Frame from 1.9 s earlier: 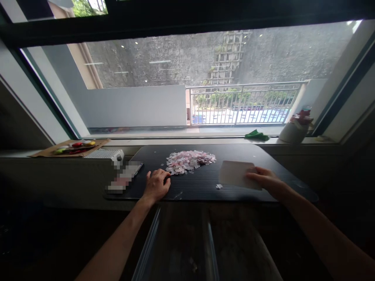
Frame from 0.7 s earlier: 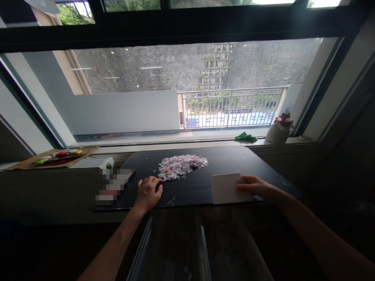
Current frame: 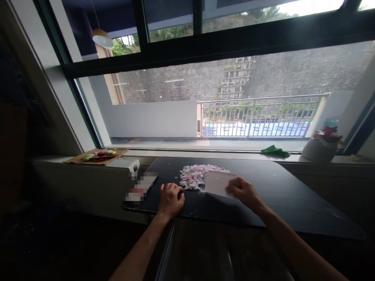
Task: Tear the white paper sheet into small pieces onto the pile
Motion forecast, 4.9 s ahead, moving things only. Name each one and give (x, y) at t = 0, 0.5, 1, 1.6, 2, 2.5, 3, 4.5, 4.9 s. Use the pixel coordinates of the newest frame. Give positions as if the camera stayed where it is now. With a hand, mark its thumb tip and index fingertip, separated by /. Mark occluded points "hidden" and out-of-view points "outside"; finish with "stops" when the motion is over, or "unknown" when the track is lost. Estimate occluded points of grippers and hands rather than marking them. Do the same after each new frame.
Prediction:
white rectangular scraper card: (220, 184) (220, 182) (227, 182) (229, 183) (231, 184) (234, 185) (230, 186) (242, 191) (251, 204)
right hand: (228, 184)/(228, 184) (227, 184)/(228, 183) (235, 184)/(236, 183) (238, 186)/(239, 185) (239, 187)/(240, 186) (243, 188)/(243, 187) (239, 189)/(239, 188) (250, 193)/(250, 191) (261, 205)/(258, 203)

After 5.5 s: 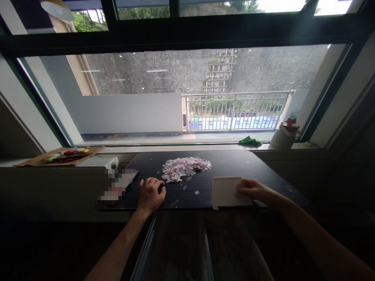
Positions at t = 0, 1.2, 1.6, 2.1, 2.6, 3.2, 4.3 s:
white rectangular scraper card: (229, 191) (195, 177) (201, 184) (198, 190) (200, 190) (198, 194) (207, 172)
right hand: (237, 191)/(235, 189) (203, 179)/(202, 176) (207, 186)/(207, 183) (205, 191)/(205, 187) (208, 191)/(208, 188) (206, 194)/(207, 192) (213, 175)/(215, 173)

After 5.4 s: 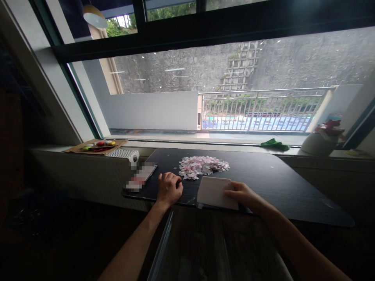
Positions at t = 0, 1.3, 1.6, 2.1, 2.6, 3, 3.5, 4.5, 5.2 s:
white rectangular scraper card: (216, 192) (224, 174) (226, 175) (239, 181) (234, 180) (236, 181) (246, 185) (239, 181) (263, 198)
right hand: (223, 195)/(222, 191) (228, 174)/(228, 174) (233, 176)/(232, 175) (251, 181)/(249, 181) (243, 181)/(243, 180) (246, 182)/(245, 181) (256, 187)/(254, 186) (250, 183)/(250, 184) (273, 199)/(271, 197)

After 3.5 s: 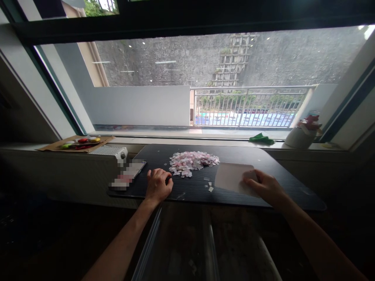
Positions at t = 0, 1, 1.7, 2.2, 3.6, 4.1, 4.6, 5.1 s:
white rectangular scraper card: (234, 178) (228, 175) (250, 190) (245, 186) (211, 192) (206, 171) (217, 171) (217, 175)
right hand: (243, 179)/(242, 179) (238, 177)/(238, 177) (258, 190)/(257, 188) (252, 187)/(252, 186) (219, 192)/(219, 190) (214, 174)/(214, 173) (224, 172)/(223, 171) (229, 174)/(227, 173)

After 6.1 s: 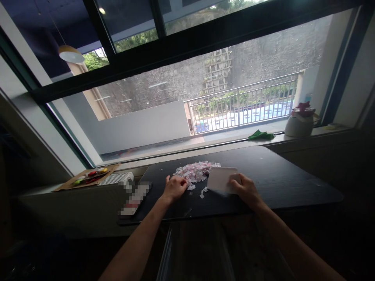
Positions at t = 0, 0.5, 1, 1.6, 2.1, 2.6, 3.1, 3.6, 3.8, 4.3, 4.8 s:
white rectangular scraper card: (222, 180) (222, 181) (222, 179) (223, 183) (221, 180) (229, 181) (228, 179) (229, 184) (236, 189) (246, 193) (202, 186)
left hand: (186, 184)/(188, 187) (180, 181)/(180, 179) (171, 191)/(173, 189) (168, 193)/(170, 192) stops
right hand: (231, 180)/(230, 180) (231, 180)/(230, 180) (231, 179)/(230, 179) (232, 181)/(229, 180) (230, 182)/(229, 181) (239, 182)/(237, 182) (236, 180)/(236, 177) (235, 185)/(236, 180) (242, 189)/(242, 184) (253, 191)/(250, 186) (209, 187)/(211, 183)

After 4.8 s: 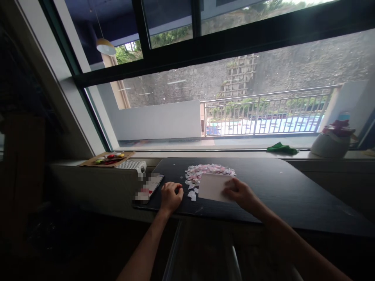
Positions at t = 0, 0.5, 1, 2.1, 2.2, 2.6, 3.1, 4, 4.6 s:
white rectangular scraper card: (215, 187) (218, 188) (256, 199) (257, 199) (247, 199) (239, 203) (220, 185) (209, 200) (221, 186)
right hand: (223, 190)/(225, 186) (226, 190)/(227, 186) (267, 198)/(267, 195) (265, 200)/(261, 196) (256, 201)/(255, 196) (251, 205)/(250, 200) (227, 186)/(228, 183) (216, 203)/(216, 197) (227, 189)/(228, 186)

